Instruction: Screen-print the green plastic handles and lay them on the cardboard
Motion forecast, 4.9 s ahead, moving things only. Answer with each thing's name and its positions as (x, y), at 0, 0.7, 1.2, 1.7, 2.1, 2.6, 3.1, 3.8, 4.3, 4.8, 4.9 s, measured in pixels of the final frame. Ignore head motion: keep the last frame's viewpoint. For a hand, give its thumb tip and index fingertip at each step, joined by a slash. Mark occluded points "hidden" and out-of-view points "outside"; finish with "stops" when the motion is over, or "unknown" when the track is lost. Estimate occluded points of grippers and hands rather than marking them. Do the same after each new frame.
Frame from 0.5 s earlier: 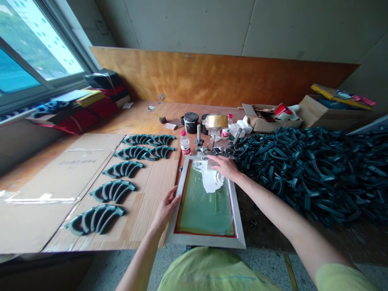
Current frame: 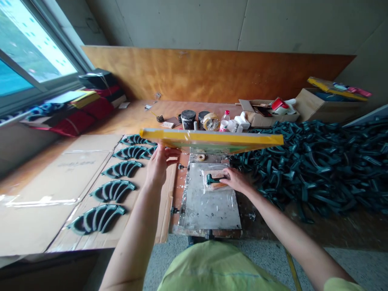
screen-printing frame with green mesh: (209, 144) (209, 142) (209, 142) (208, 181) (205, 196) (205, 197) (205, 196) (207, 141) stops
small squeegee: hidden hidden hidden (213, 148) (214, 161) (214, 173) (213, 153) hidden hidden hidden hidden
green plastic handle: (215, 179) (188, 190) (160, 201) stops
green plastic handle: hidden (262, 200) (215, 178) hidden hidden hidden hidden (216, 179) (152, 205) (157, 204) (157, 204)
green plastic handle: hidden hidden hidden hidden hidden hidden hidden hidden hidden (237, 172) (218, 178)
right hand: (225, 177)/(224, 172) (264, 207)/(263, 204) (219, 181)/(214, 180) (230, 163)/(228, 163) (213, 165)/(212, 164) (219, 175)/(214, 178) (213, 157)/(209, 143) (220, 184)/(219, 181) (252, 182)/(248, 182) (238, 176)/(236, 172) (221, 180)/(217, 176)

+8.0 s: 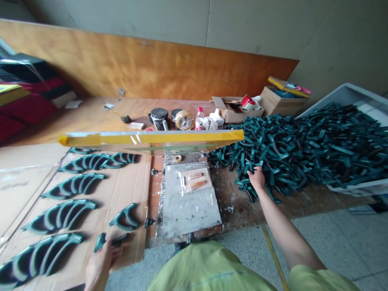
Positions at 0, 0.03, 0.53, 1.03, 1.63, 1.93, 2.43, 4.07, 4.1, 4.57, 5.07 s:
screen-printing frame with green mesh: (159, 142) (159, 142) (159, 142) (177, 190) (182, 199) (183, 199) (181, 200) (175, 138) (175, 138) (180, 139) (185, 197)
small squeegee: (188, 147) (188, 147) (188, 147) (188, 147) (190, 179) (187, 174) (184, 154) hidden hidden hidden (172, 155)
green plastic handle: (251, 170) (251, 170) (194, 178) hidden hidden hidden hidden (112, 229) (116, 234) (111, 235) (106, 235)
green plastic handle: hidden hidden hidden hidden hidden hidden hidden (196, 179) (194, 180) (188, 184) hidden
right hand: (250, 171)/(254, 167) (250, 171)/(254, 167) (200, 181)/(194, 179) unknown

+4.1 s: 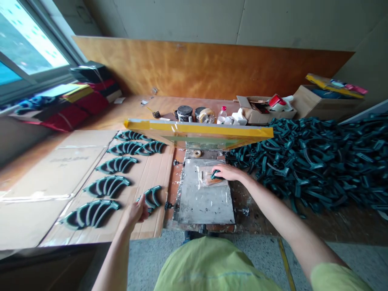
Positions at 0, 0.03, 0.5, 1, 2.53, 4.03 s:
screen-printing frame with green mesh: (198, 134) (198, 134) (202, 136) (200, 192) (205, 158) (218, 133)
green plastic handle: (141, 204) (144, 209) (141, 208) (137, 208) hidden (135, 215)
green plastic handle: (215, 174) (213, 175) (207, 177) hidden (208, 175) (128, 224)
left hand: (150, 189)/(149, 202) (150, 189)/(149, 202) (151, 133)/(162, 142) (172, 192)/(170, 185) (153, 148)/(165, 152) (130, 221)/(140, 227)
right hand: (217, 174)/(214, 175) (213, 175)/(209, 176) (203, 184)/(199, 173) (217, 155)/(217, 145) (230, 152)/(230, 148) (254, 177)/(250, 175)

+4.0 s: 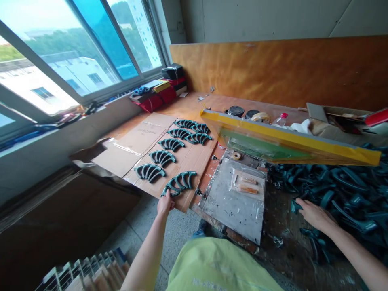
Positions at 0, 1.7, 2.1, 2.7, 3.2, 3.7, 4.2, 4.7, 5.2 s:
screen-printing frame with green mesh: (267, 141) (267, 157) (237, 182) (230, 195) (231, 195) (231, 195) (255, 143) (246, 136) (246, 136)
small squeegee: (260, 145) (260, 145) (260, 145) (253, 161) (246, 174) (255, 155) hidden hidden hidden
green plastic handle: (191, 179) hidden (199, 153) stops
green plastic handle: (184, 181) hidden (195, 152) stops
green plastic handle: (179, 184) (190, 150) stops
green plastic handle: (173, 187) (186, 150) stops
green plastic handle: (168, 191) (182, 150) stops
green plastic handle: (298, 208) (241, 185) hidden hidden hidden hidden (245, 183) (215, 185) (190, 183)
left hand: (169, 189)/(173, 197) (205, 136)/(208, 139) (205, 153)/(211, 160) (208, 181)/(208, 175) (209, 180)/(208, 176) (208, 176)/(208, 171) (211, 130)/(215, 135) (216, 183)/(216, 193) (192, 182)/(187, 186)
right hand: (302, 209)/(296, 204) (236, 188)/(233, 178) (275, 180)/(271, 173) (250, 169)/(249, 168) (251, 182)/(248, 184) (250, 164)/(249, 149) (256, 181)/(266, 169) (250, 199)/(244, 195) (310, 214)/(308, 209)

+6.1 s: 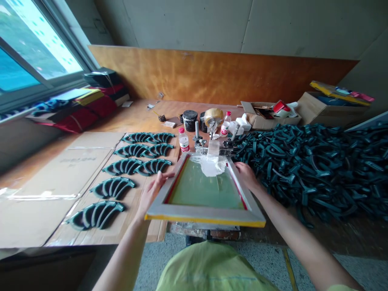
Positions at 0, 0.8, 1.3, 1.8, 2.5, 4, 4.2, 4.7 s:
screen-printing frame with green mesh: (206, 185) (205, 196) (204, 197) (212, 143) (185, 140) (205, 195) stops
small squeegee: (213, 149) (218, 176) (213, 159) hidden hidden (213, 164) (215, 181) (216, 176)
green plastic handle: hidden hidden hidden (214, 179) (146, 212) (153, 205) stops
left hand: (164, 173)/(174, 174) (179, 195)/(179, 190) (178, 193)/(176, 186) (162, 140)/(174, 146) (148, 208)/(151, 219) (180, 193)/(176, 186) stops

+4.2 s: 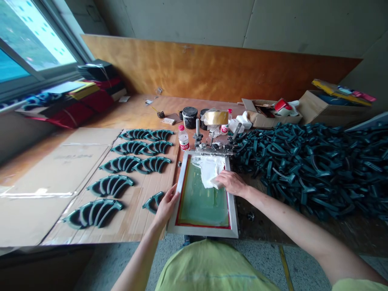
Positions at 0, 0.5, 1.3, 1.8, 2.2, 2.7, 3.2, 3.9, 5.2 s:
screen-printing frame with green mesh: (205, 194) (205, 196) (213, 140) (213, 140) (213, 140) (214, 141) (209, 172) (205, 194) (210, 138)
small squeegee: (216, 180) (217, 175) hidden hidden hidden hidden (216, 149) (216, 180) hidden
green plastic handle: hidden hidden (215, 177) (140, 213) (146, 209) (155, 216) stops
green plastic handle: hidden hidden hidden (268, 197) (256, 184) (212, 179) hidden hidden (214, 178)
left hand: (179, 193)/(177, 186) (179, 192)/(177, 186) (181, 163)/(186, 164) (147, 211)/(153, 215) (151, 209)/(149, 222) (163, 140)/(168, 145) unknown
right hand: (224, 180)/(217, 183) (218, 177)/(212, 176) (220, 181)/(220, 179) (268, 193)/(257, 187) (256, 184)/(248, 178) (214, 181)/(208, 179) (233, 165)/(229, 159) (223, 180)/(218, 184) (217, 181)/(217, 179)

